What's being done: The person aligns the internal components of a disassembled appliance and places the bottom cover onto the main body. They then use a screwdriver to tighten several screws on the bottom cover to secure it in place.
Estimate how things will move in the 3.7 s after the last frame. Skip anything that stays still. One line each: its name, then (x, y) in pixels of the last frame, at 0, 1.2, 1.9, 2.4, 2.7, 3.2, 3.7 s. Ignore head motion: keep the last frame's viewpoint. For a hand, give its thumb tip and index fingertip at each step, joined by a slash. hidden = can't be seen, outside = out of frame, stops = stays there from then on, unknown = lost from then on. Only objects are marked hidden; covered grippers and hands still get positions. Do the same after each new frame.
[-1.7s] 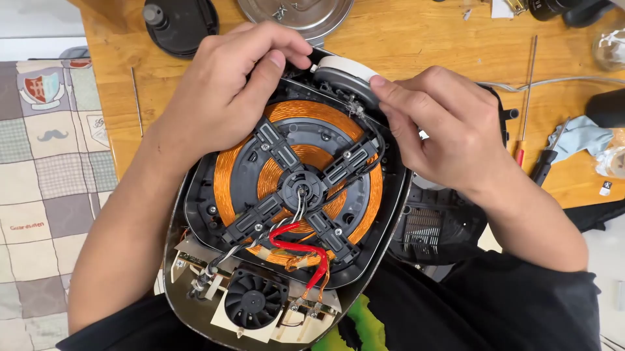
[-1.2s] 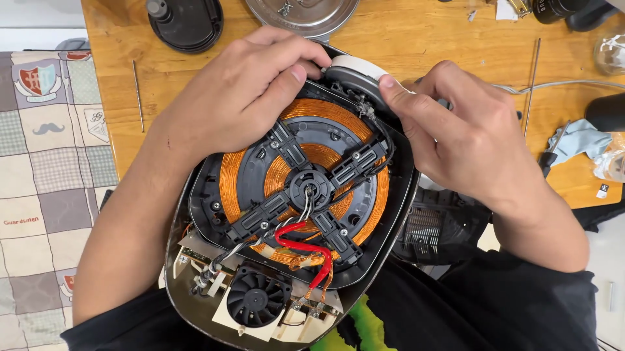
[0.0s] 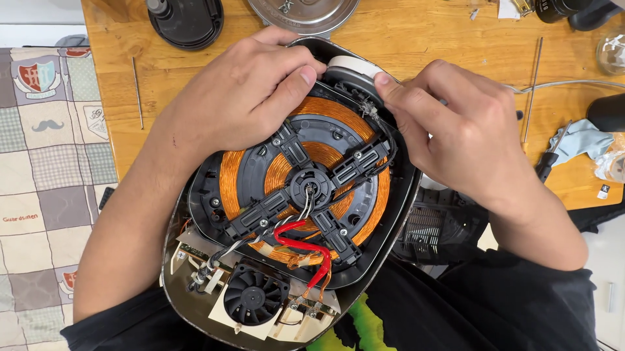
rice cooker body with copper coil: (293, 198) (305, 199) (307, 202) (307, 204) (308, 210) (307, 216) (307, 209)
black plastic bottom cover: (447, 200) (447, 200) (447, 200) (447, 200) (447, 200) (454, 196) (457, 171)
orange-handled screwdriver: (528, 112) (530, 116) (532, 176) (538, 134) stops
white and grey cord reel: (353, 76) (326, 58) (326, 59) (315, 61) (313, 67) (307, 74) (302, 84)
left hand: (314, 70)/(316, 85) (255, 74)/(279, 74) (251, 75)/(278, 76) (239, 86)/(267, 82) (234, 91)/(257, 76) (223, 99)/(261, 78) (190, 151)/(213, 133)
right hand: (387, 84)/(390, 90) (523, 131)/(535, 117) (541, 195)/(536, 178) (546, 154)/(542, 149) (493, 198)/(511, 188) (504, 212)/(492, 195) (475, 201)/(477, 181)

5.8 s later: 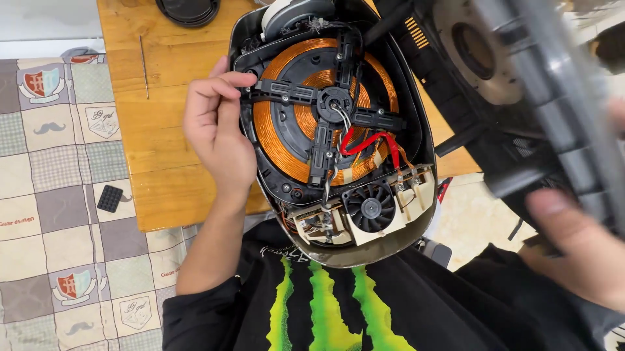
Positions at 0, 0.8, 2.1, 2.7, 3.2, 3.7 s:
rice cooker body with copper coil: (334, 132) (270, 193) (340, 144) (335, 142) (330, 133) (333, 133)
black plastic bottom cover: (518, 102) (356, 132) (343, 130) (335, 131) stops
left hand: (226, 92)/(234, 100) (225, 94)/(225, 54) (244, 99)/(214, 43) (242, 120)/(216, 71) (247, 117)/(219, 66) (243, 35)/outside
right hand: (529, 218)/(605, 108) (286, 230)/(311, 189) (456, 131)/(444, 80) (434, 139)/(427, 89) (438, 107)/(422, 69) outside

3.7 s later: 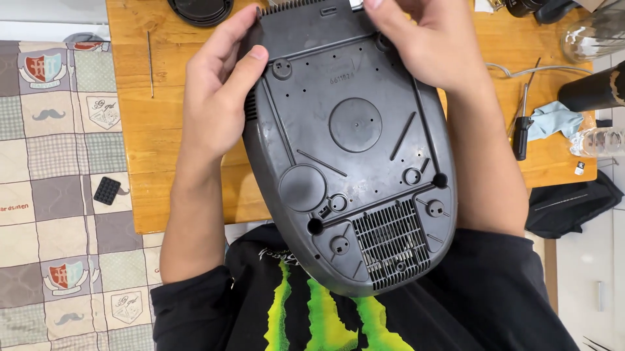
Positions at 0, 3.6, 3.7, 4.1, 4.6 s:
rice cooker body with copper coil: (347, 156) hidden (343, 136) stops
black plastic bottom cover: (350, 146) hidden (344, 132) stops
left hand: (262, 50)/(255, 10) outside outside outside outside

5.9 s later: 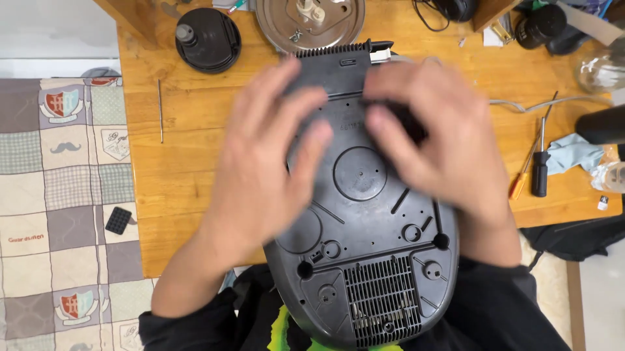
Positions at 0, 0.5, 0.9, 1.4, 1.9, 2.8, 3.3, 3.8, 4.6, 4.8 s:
rice cooker body with copper coil: (359, 195) (357, 196) (353, 196) (351, 186) (352, 182) (353, 180) (355, 190) (343, 190) (346, 195) (358, 195)
black plastic bottom cover: (359, 193) (357, 194) (353, 194) (353, 185) (352, 180) (359, 173) (359, 183) (350, 182) (354, 188) (367, 187)
left hand: (324, 127)/(322, 97) (357, 191)/(347, 138) (345, 216)/(351, 183) outside/(354, 308) outside/(344, 301) (345, 307)/(341, 256) (342, 304)/(336, 264) (334, 303)/(287, 251) (334, 308)/(281, 259) (339, 307)/(298, 258)
right hand: (372, 110)/(367, 92) (378, 174)/(358, 144) (382, 169)/(371, 155) (437, 332)/(406, 276) (413, 341)/(390, 276) (355, 254)/(342, 224) (337, 261)/(334, 217) unknown

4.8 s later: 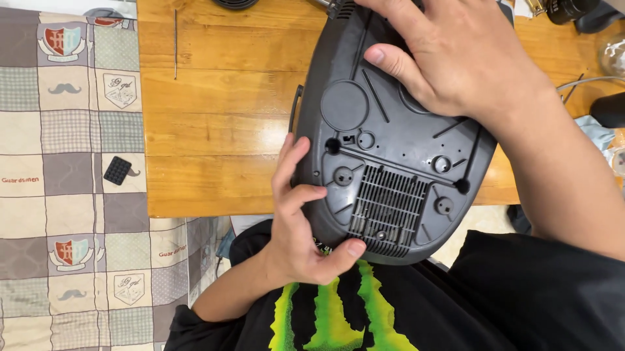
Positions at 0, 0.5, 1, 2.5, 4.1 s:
rice cooker body with copper coil: (393, 129) (415, 122) (420, 121) (407, 125) (405, 126)
black plastic bottom cover: (402, 121) (426, 113) (428, 116) (421, 116) (422, 119)
round metal inner lid: outside outside outside (275, 41) (275, 41)
black round plastic cap: (234, 3) (234, 3) (234, 3) (234, 3) (184, 4)
left hand: (359, 242)/(323, 190) (314, 92)/(311, 67) (308, 8)/(313, 3) (182, 52)/(180, 28) (185, 16)/outside

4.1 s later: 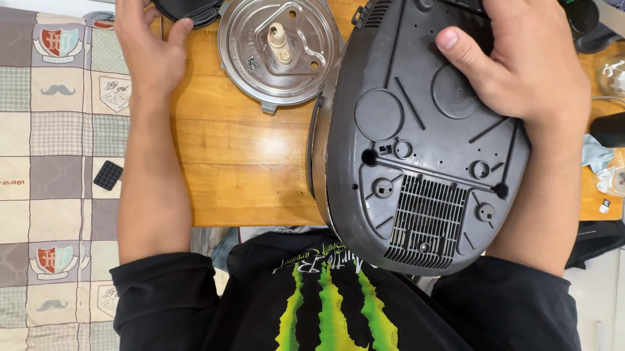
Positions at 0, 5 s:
rice cooker body with copper coil: (410, 135) (387, 161)
black plastic bottom cover: (428, 127) (391, 154)
black round plastic cap: (187, 6) outside
left hand: (188, 19)/outside (238, 79)/(234, 82)
right hand: (445, 30)/outside outside

